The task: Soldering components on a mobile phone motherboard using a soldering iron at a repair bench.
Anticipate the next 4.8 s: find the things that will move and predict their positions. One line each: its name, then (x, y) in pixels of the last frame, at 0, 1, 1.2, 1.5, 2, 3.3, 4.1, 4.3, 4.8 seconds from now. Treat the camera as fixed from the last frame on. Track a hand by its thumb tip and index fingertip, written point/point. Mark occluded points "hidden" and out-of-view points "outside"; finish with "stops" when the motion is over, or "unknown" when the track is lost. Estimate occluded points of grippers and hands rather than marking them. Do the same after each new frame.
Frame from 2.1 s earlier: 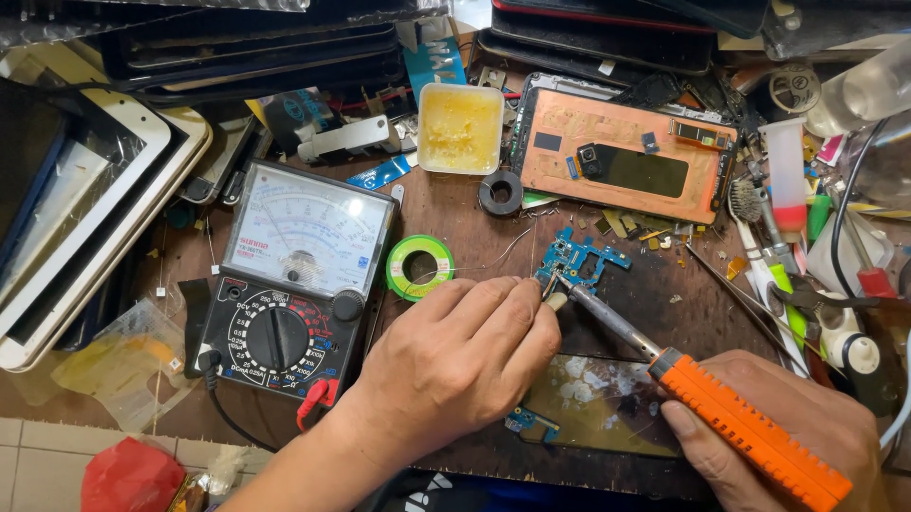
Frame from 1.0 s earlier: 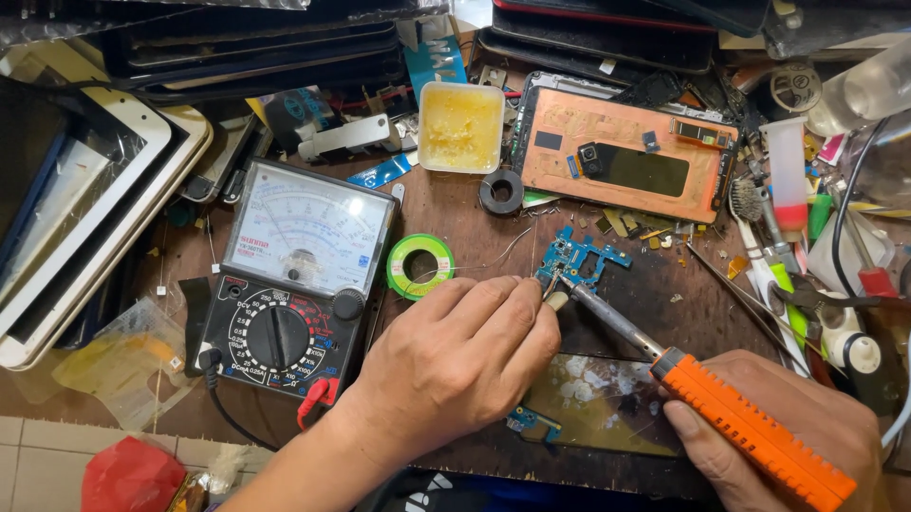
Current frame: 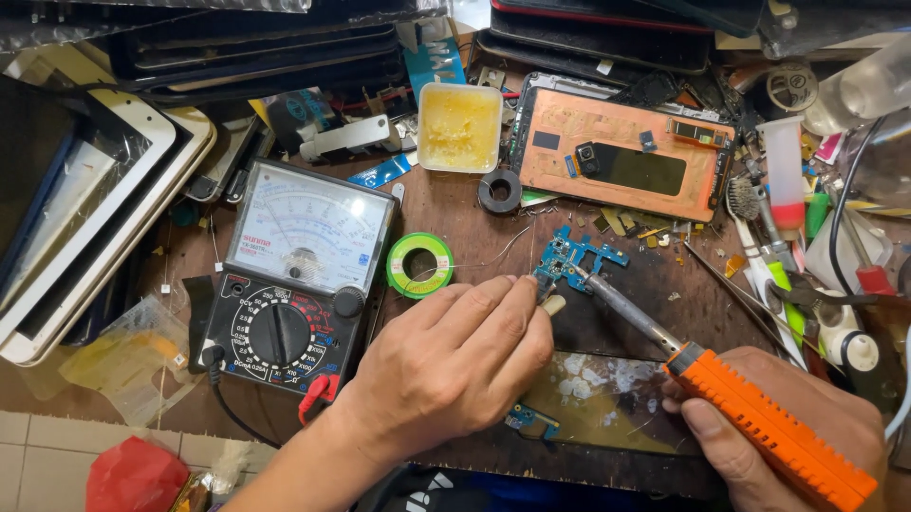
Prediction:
orange-handled soldering iron: (715, 384) (717, 381) (711, 379) (711, 376) (694, 385) (692, 386) (711, 386) (714, 386) (703, 388)
left hand: (545, 324)/(539, 318) (537, 313)/(544, 303) (529, 311)/(540, 301) (533, 307)/(539, 300) (534, 306)/(537, 300) (542, 304)/(533, 318) (549, 322)/(542, 315) (543, 321)/(543, 311) (539, 307)/(539, 300)
right hand: (694, 397)/(677, 394) (699, 404)/(682, 396) (694, 399)/(691, 404) (693, 397)/(676, 398) (674, 397)/(680, 400) (671, 397)/(674, 395) (691, 398)/(677, 401) (693, 399)/(679, 401) (685, 400)/(675, 402)

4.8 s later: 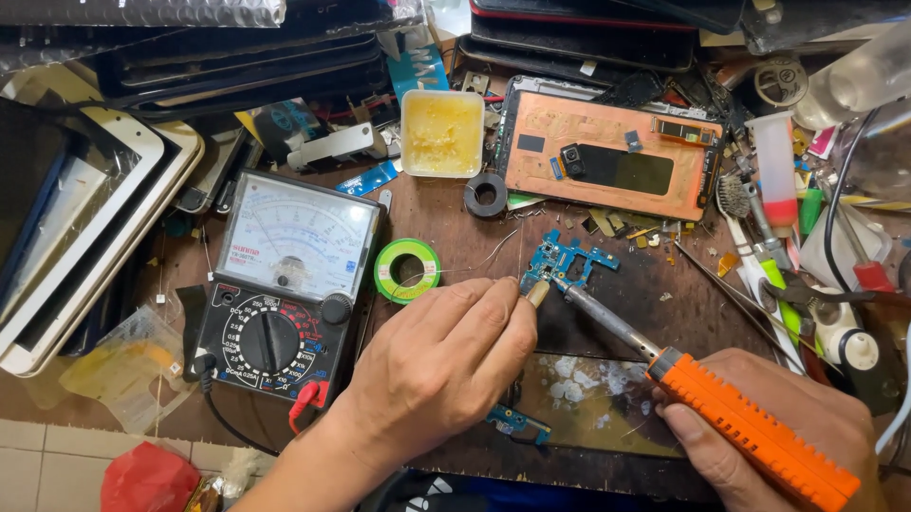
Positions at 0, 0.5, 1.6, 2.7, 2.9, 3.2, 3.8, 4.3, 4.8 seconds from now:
left hand: (521, 311)/(524, 304) (520, 313)/(524, 303) (523, 312)/(525, 311) (532, 315)/(519, 319) (530, 320)/(524, 319) (500, 311)/(509, 298) (506, 310)/(512, 315) stops
right hand: (675, 403)/(667, 404) (673, 403)/(666, 402) (662, 401)/(666, 395) (683, 398)/(668, 401) (689, 403)/(671, 392) (696, 403)/(671, 387) (682, 410)/(664, 401) (673, 406)/(659, 400) (669, 406)/(659, 391)

